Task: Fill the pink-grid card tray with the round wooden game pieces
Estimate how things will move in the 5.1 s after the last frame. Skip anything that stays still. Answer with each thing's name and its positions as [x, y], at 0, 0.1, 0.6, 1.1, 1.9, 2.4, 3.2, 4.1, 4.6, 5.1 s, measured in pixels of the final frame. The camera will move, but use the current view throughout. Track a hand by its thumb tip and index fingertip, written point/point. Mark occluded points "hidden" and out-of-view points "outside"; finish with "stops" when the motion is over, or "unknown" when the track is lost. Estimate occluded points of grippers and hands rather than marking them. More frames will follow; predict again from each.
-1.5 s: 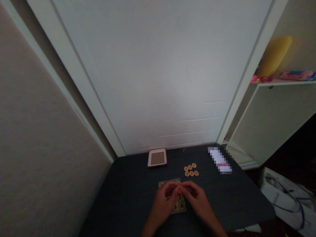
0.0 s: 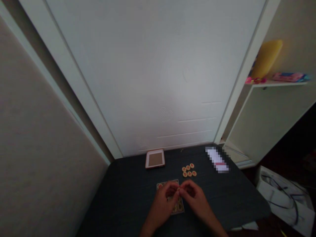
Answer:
round wooden game piece: [179, 189] [179, 189] [179, 191] [182, 190] [172, 198] [166, 201] hidden [166, 201] stops
round wooden game piece: [192, 166] [192, 166] [192, 166] [192, 166] [192, 166] [192, 166] [192, 166] [192, 166] [193, 165] [186, 158]
left hand: [181, 191]/[182, 189] [180, 191]/[182, 189] [181, 192]/[181, 189] [166, 191]/[167, 189] [162, 217]/[161, 197] [162, 216]/[163, 200] [163, 219]/[165, 200] [185, 167]/[188, 164] [195, 163]/[195, 159] [190, 161]/[188, 158]
right hand: [180, 190]/[181, 191] [180, 191]/[180, 191] [180, 193]/[179, 191] [184, 191]/[184, 190] [173, 198]/[172, 195] [168, 200]/[168, 203] [192, 179]/[189, 175] [199, 174]/[195, 169] [203, 171]/[198, 168] [201, 170]/[198, 167]

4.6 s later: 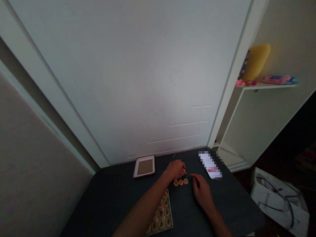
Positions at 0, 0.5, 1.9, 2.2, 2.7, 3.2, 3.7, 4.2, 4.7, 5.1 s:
round wooden game piece: [185, 172] [176, 166] [171, 204] [171, 204] [171, 201] [173, 202] [173, 202] [172, 202] [174, 201] [168, 202]
left hand: [187, 170]/[187, 166] [180, 170]/[178, 165] [144, 205]/[145, 201] [144, 207]/[146, 202] [141, 204]/[143, 200] [141, 205]/[144, 202] [142, 205]/[144, 201] [142, 205]/[144, 201] [142, 205]/[144, 201] [154, 207]/[156, 205]
right hand: [194, 179]/[190, 175] [192, 179]/[189, 175] [170, 207]/[169, 201] [171, 205]/[169, 202] [172, 203]/[170, 199] [171, 204]/[171, 199] [173, 203]/[172, 199] [172, 203]/[172, 201] [172, 203]/[172, 201] [170, 205]/[167, 199]

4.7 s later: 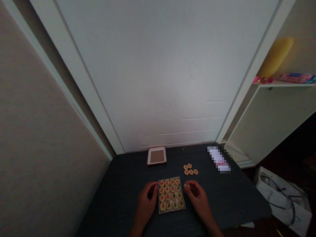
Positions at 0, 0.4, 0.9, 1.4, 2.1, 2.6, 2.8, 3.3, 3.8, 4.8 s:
round wooden game piece: [187, 186] [182, 186] [180, 192] [182, 192] [175, 197] [173, 197] hidden hidden hidden hidden
round wooden game piece: [196, 172] [196, 172] [196, 172] [196, 172] [196, 172] [196, 172] [196, 172] [196, 172] [196, 172] [184, 199]
left hand: [158, 187]/[159, 185] [170, 189]/[171, 188] [179, 191]/[181, 189] [163, 192]/[164, 190] [157, 193]/[158, 192] [158, 193]/[159, 191] [160, 193]/[161, 192] [173, 200]/[174, 197] [172, 197]/[174, 193] [185, 196]/[185, 197]
right hand: [186, 188]/[185, 186] [185, 188]/[181, 184] [180, 198]/[177, 189] [184, 196]/[182, 194] [177, 202]/[176, 199] [175, 202]/[173, 201] [176, 202]/[173, 201] [184, 197]/[179, 195] [199, 179]/[197, 172] [187, 205]/[184, 200]

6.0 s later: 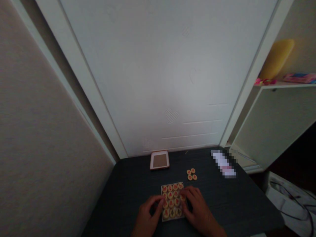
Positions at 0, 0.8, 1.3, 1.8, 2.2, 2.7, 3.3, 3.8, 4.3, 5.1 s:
round wooden game piece: [181, 197] [182, 202] [177, 200] [177, 203] [174, 210] [172, 212] hidden hidden hidden hidden
round wooden game piece: [195, 177] [195, 177] [195, 177] [195, 177] [195, 177] [195, 177] [195, 177] [195, 176] [195, 187] [185, 196]
left hand: [164, 200]/[165, 200] [164, 209]/[166, 203] [174, 204]/[174, 198] [177, 202]/[179, 202] [164, 206]/[166, 204] [164, 207]/[165, 205] [172, 209]/[173, 200] [175, 200]/[179, 193] [178, 194]/[183, 184] [183, 198]/[185, 195]
right hand: [186, 204]/[179, 196] [182, 206]/[179, 203] [180, 202]/[176, 200] [180, 209]/[177, 204] [179, 217]/[174, 212] [177, 218]/[172, 216] [194, 190]/[190, 185] [196, 179]/[194, 177] [196, 191]/[194, 185] [186, 200]/[184, 195]

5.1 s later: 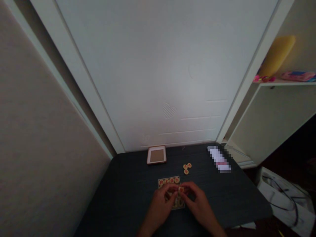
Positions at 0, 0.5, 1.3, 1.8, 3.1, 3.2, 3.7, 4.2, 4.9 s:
round wooden game piece: [189, 165] [189, 165] [189, 165] [188, 174] [179, 197] [177, 199] [174, 203] stops
round wooden game piece: [186, 172] [186, 172] [186, 172] [186, 172] [186, 172] [186, 172] [186, 172] [186, 172] [184, 182]
left hand: [178, 191]/[181, 188] [162, 190]/[162, 187] [167, 189]/[169, 187] [171, 186]/[172, 186] [160, 196]/[161, 193] [161, 196]/[162, 193] [160, 198]/[162, 195] [159, 196]/[160, 194] [178, 185]/[178, 183]
right hand: [181, 193]/[179, 188] [179, 184]/[179, 186] [191, 170]/[188, 165] [189, 179]/[187, 172] [179, 198]/[178, 196] [177, 200]/[177, 198] [176, 203]/[174, 205] [188, 171]/[188, 167] [184, 185]/[184, 181]

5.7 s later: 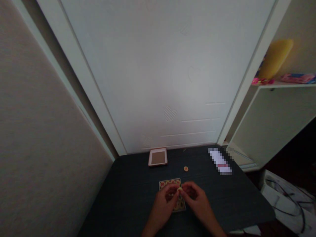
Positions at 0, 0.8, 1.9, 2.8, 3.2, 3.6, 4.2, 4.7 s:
left hand: [181, 192]/[183, 188] [175, 193]/[176, 193] [179, 193]/[180, 192] [181, 191]/[182, 188] [179, 193]/[181, 189] [175, 194]/[177, 189] [181, 191]/[184, 191] [176, 192]/[178, 190]

